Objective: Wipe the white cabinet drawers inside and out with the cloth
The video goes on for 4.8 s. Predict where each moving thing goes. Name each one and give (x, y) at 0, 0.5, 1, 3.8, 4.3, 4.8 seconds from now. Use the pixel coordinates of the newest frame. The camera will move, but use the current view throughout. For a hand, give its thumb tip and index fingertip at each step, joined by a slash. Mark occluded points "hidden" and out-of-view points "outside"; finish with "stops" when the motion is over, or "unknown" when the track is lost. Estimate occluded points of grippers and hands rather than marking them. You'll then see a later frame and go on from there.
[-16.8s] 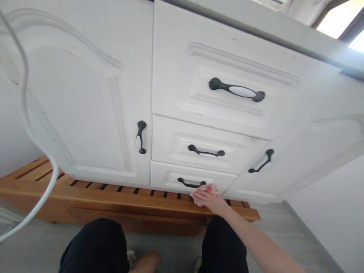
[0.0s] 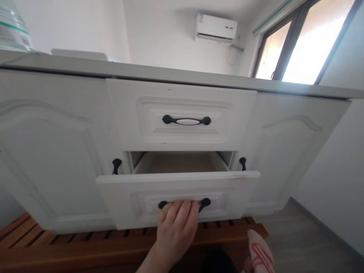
red and white cloth: hidden hidden hidden (135, 167) (169, 190) (214, 181)
white drawer with black handle: (183, 200) (183, 173) stops
left hand: (194, 213)/(198, 205) (188, 181)/(192, 171) (188, 182)/(191, 172) unknown

